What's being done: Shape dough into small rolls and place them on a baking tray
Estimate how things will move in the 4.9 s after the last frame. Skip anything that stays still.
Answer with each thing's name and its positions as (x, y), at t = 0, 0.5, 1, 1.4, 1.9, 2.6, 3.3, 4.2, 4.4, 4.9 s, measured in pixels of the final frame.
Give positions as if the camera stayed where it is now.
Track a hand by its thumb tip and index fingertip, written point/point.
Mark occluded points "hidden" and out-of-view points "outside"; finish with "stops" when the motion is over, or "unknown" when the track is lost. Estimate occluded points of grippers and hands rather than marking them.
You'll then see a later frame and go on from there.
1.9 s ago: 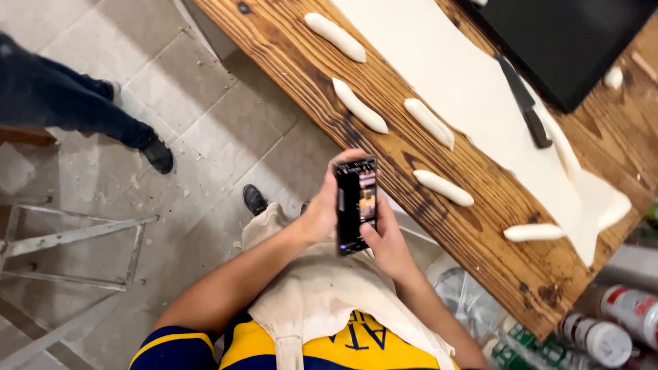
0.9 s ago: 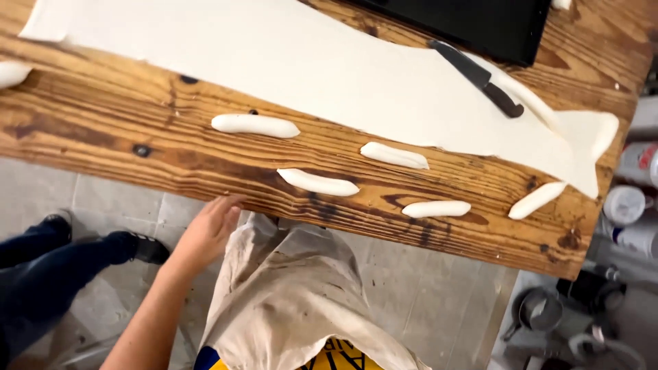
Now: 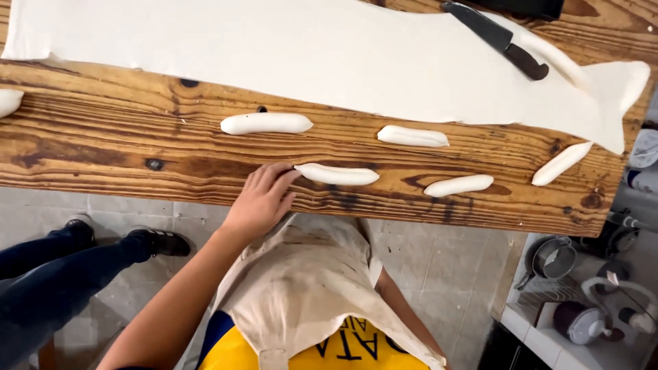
small dough roll: (337, 175) (348, 162) (337, 166) (341, 166) (342, 171) outside outside stops
small dough roll: (413, 137) (413, 137) (413, 137) (413, 137) (413, 137) (413, 137) (416, 136) (389, 152) (382, 156) (379, 161)
left hand: (294, 194)/(298, 174) (346, 172)/(352, 147) (328, 171)/(327, 139) (340, 178)/(339, 144) (329, 181)/(336, 159) outside (406, 145)/(420, 127) (391, 134)/(388, 106) (386, 167)/(389, 136) (370, 184)/(365, 152)
right hand: (383, 262)/(386, 254) (350, 181)/(360, 153) (344, 172)/(360, 142) (339, 173)/(355, 143) (349, 179)/(351, 159) outside (442, 151)/(438, 130) (386, 130)/(395, 99) (380, 156)/(384, 131) (387, 183)/(405, 157)

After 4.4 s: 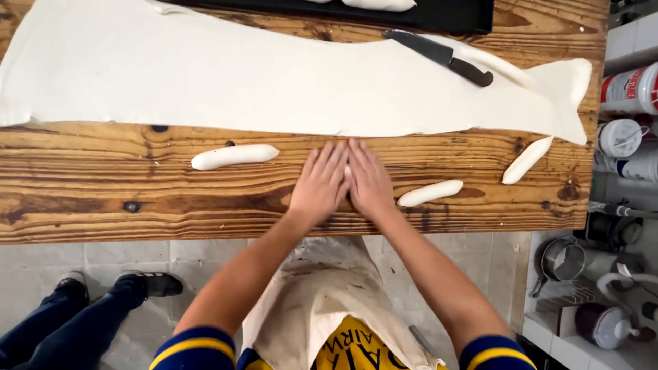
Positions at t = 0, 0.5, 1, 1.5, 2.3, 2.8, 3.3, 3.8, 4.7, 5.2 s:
small dough roll: (347, 172) (344, 176) (341, 184) (432, 30) (449, 9) stops
small dough roll: (234, 156) (234, 156) (234, 156) (234, 156) (234, 156) (237, 157) (229, 153) (227, 172) outside outside
left hand: (351, 180)/(349, 151) (338, 199)/(329, 169) (332, 198)/(336, 174) (418, 41)/(429, 16) (377, 136)/(378, 124) (224, 164)/(219, 149) (208, 134)/(191, 99) (210, 182)/(209, 165) outside outside
right hand: (345, 172)/(344, 147) (354, 196)/(368, 169) (349, 188)/(350, 168) (448, 38)/(452, 17) (421, 88)/(424, 62) (250, 163)/(240, 145) (232, 137)/(240, 102) (239, 169)/(233, 153) outside outside

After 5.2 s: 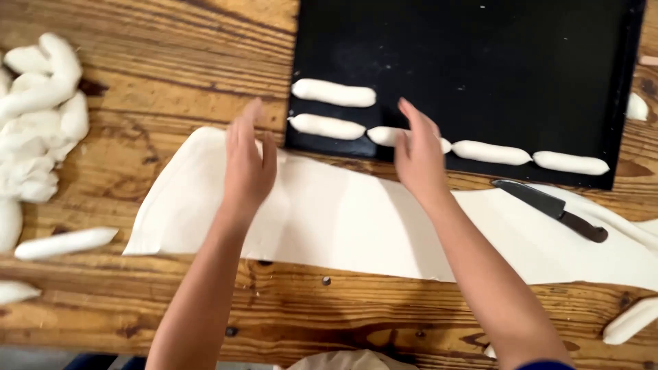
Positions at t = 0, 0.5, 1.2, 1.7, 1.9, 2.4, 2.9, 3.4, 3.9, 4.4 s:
small dough roll: (66, 243) (82, 234) (289, 316) (279, 307) (281, 297) (305, 220) (333, 58) (337, 55) stops
left hand: (267, 135)/(262, 104) (89, 253)/(63, 223) (283, 334)/(275, 318) (261, 316)/(244, 288) (266, 300)/(259, 273) (281, 231)/(284, 215) (306, 60)/(307, 35) (304, 65)/(308, 28) (304, 53)/(302, 21) (321, 316)/(315, 326)
right hand: (402, 135)/(402, 101) (410, 326)/(408, 305) (299, 348)/(294, 316) (282, 326)/(288, 285) (280, 308)/(279, 272) (340, 233)/(330, 214) (357, 76)/(361, 46) (362, 72)/(372, 39) (372, 61)/(376, 34) (433, 356)/(431, 337)

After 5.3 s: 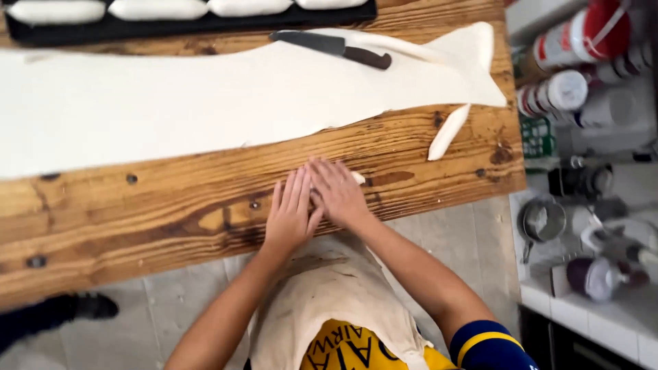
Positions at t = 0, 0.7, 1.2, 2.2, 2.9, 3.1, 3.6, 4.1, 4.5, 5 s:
small dough roll: (339, 181) (341, 202) (336, 213) outside outside stops
small dough roll: (448, 133) (448, 133) (448, 133) (448, 133) (448, 133) (448, 133) (443, 127) (442, 126) (377, 159) (391, 145)
left hand: (323, 206)/(310, 175) (334, 227)/(314, 201) (325, 223)/(329, 205) outside outside (85, 97)/(82, 71) (369, 174)/(367, 155) (424, 161)/(432, 123) (364, 173)/(374, 162) (400, 155)/(394, 123)
right hand: (308, 194)/(305, 168) (361, 219)/(369, 189) (350, 212)/(340, 199) outside outside (295, 84)/(307, 68) (426, 135)/(450, 126) (440, 133)/(439, 111) (390, 169)/(386, 152) (388, 149)/(384, 128)

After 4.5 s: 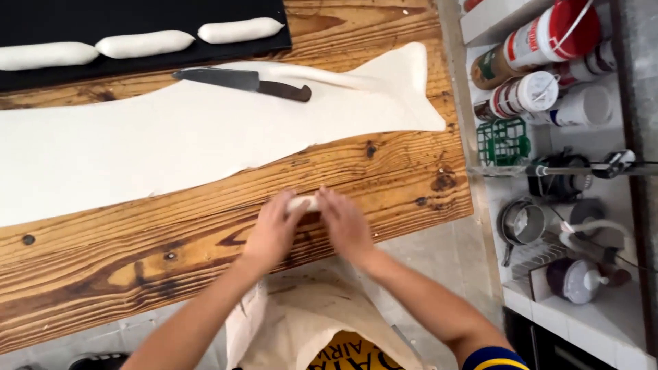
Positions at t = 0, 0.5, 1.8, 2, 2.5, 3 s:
small dough roll: (305, 205) (313, 193) (306, 213) (304, 217) (144, 238) outside
left hand: (292, 219)/(303, 207) (325, 203)/(316, 169) (301, 228)/(286, 195) (292, 222)/(292, 206) (95, 250)/(89, 219) outside
right hand: (321, 214)/(316, 196) (313, 195)/(306, 173) (316, 229)/(321, 197) (313, 228)/(312, 206) (140, 250)/(143, 238) outside

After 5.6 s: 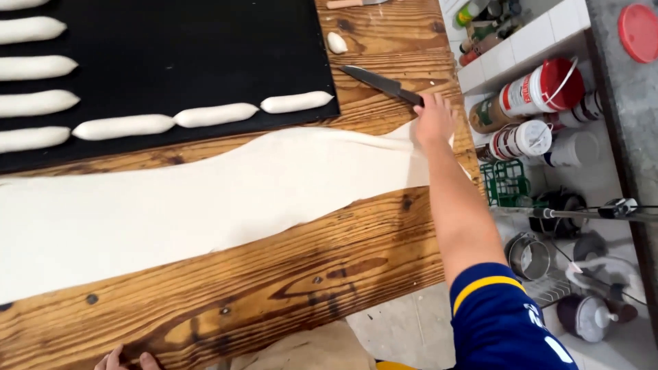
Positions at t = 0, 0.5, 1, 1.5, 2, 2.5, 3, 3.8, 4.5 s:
long flat dough sheet: (185, 211) (190, 217) (197, 221) (201, 222) (202, 223) (206, 212) (258, 177) (258, 177) outside
right hand: (417, 109)/(422, 97) (397, 144)/(400, 143) (407, 116)/(409, 115) (443, 132)/(453, 132) (452, 128)/(470, 117) (358, 151)/(365, 131) (310, 181)/(325, 152) outside outside

